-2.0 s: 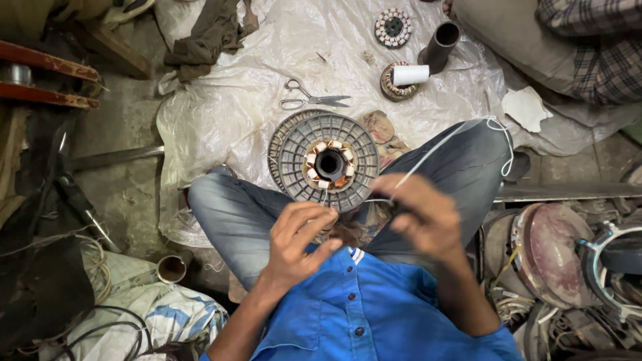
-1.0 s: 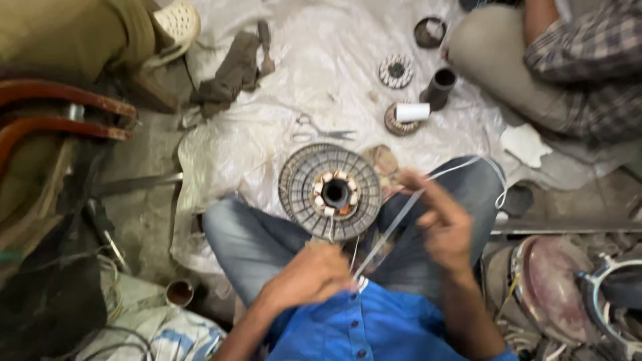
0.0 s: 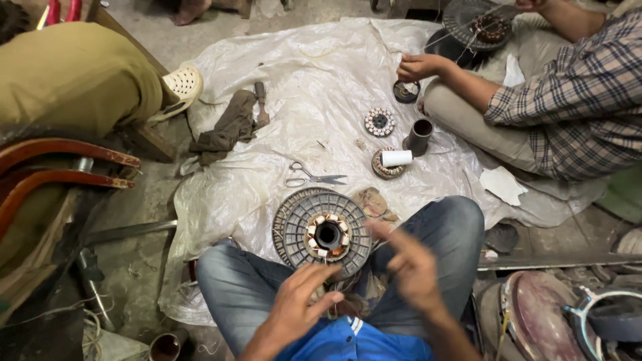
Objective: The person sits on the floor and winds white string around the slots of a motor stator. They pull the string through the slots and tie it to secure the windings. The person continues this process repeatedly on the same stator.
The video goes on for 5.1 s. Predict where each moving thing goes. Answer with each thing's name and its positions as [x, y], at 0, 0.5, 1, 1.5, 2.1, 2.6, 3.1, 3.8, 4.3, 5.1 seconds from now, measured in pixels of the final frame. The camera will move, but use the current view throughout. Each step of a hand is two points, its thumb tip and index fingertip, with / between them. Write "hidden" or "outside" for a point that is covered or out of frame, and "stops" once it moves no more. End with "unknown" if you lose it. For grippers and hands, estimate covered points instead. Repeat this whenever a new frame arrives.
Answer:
white string: [353, 269] [394, 271] [324, 266] [327, 267] [333, 269] [330, 269] [323, 249] [323, 252] [325, 251] [330, 277]
left hand: [341, 301]/[336, 275] [349, 315]/[343, 310] [327, 286]/[327, 272] [327, 287]/[324, 278] [326, 277]/[318, 274] [326, 271]/[319, 270] [303, 251]/[300, 253] [320, 261]/[315, 258] [325, 266]/[323, 257] [340, 294]/[341, 276]
right hand: [400, 258]/[388, 251] [414, 222]/[403, 203] [339, 297]/[343, 293] [352, 268]/[350, 258] [358, 265]/[359, 257] [347, 270]/[349, 263] [360, 234]/[358, 234] [336, 240]/[334, 235] [334, 243]/[331, 231] [334, 322]/[323, 306]

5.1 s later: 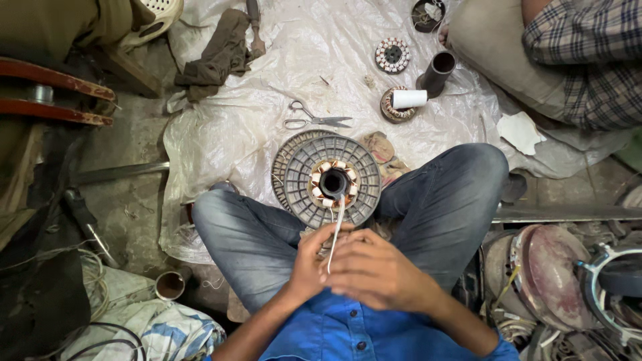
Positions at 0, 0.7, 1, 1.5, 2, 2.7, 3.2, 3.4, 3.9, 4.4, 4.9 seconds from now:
white string: [336, 236] [327, 273] [345, 263] [325, 248] [398, 193] [387, 193] [354, 211] [381, 190] [360, 207] [332, 220] [388, 197]
left hand: [346, 250]/[347, 233] [349, 302]/[341, 327] [330, 297]/[333, 301] [333, 316]/[340, 318] [335, 313]/[345, 303] [349, 328]/[356, 313] [352, 330]/[357, 316] [347, 327]/[355, 313] [347, 325]/[352, 311] [333, 263]/[350, 279] [352, 232]/[343, 215]
right hand: [341, 284]/[331, 269] [362, 270]/[348, 251] [392, 244]/[383, 236] [342, 228]/[348, 215] [570, 154]/[595, 149] [498, 162]/[497, 170] [367, 215]/[374, 207] [490, 157]/[499, 156] [376, 208]/[384, 203] [352, 224]/[348, 214] [335, 234]/[340, 215]

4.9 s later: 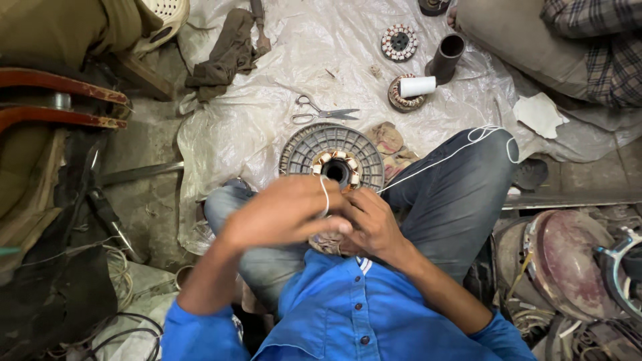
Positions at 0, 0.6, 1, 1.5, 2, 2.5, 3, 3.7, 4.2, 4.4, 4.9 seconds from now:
white string: [386, 188] [377, 181] [369, 187] [334, 179] [331, 175] [335, 173] [356, 201] [383, 189] [386, 197] [375, 202] [372, 206]
left hand: [347, 224]/[340, 207] [323, 198]/[322, 188] [324, 204]/[330, 191] [326, 201]/[327, 188] [330, 199]/[326, 187] [329, 201]/[330, 187] [330, 201]/[329, 187] [328, 201]/[327, 189] [325, 209]/[325, 190] stops
right hand: [336, 226]/[340, 207] [343, 210]/[347, 205] [340, 216]/[342, 210] [339, 183]/[342, 180] [334, 182]/[339, 174] [344, 180]/[345, 169] [354, 210]/[357, 194] [403, 191]/[418, 167] [342, 232]/[339, 228] [336, 232]/[334, 239] [326, 242]/[326, 241]

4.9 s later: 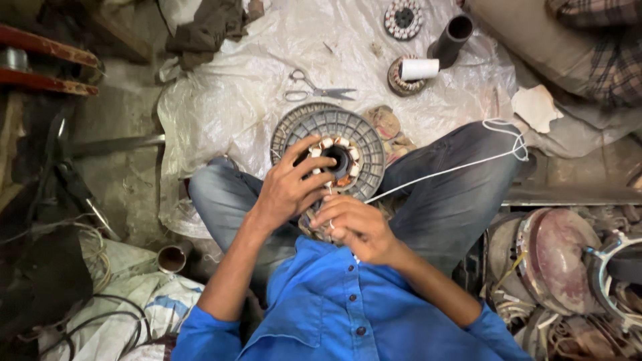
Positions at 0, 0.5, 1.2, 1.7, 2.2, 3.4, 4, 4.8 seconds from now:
white string: [381, 197] [403, 203] [417, 196] [344, 167] [281, 174] [277, 192] [275, 187] [274, 188]
left hand: [326, 193]/[330, 177] [339, 242]/[338, 233] [342, 240]/[338, 226] [261, 207]/[244, 185] [135, 200]/[139, 193] [318, 223]/[320, 216] [342, 269]/[334, 263] [338, 208]/[335, 198]
right hand: [332, 232]/[331, 231] [360, 249]/[360, 239] [359, 231]/[361, 223] [381, 204]/[381, 197] [426, 151]/[428, 143] [363, 209]/[364, 199] [393, 164]/[393, 155] [359, 204]/[354, 195]

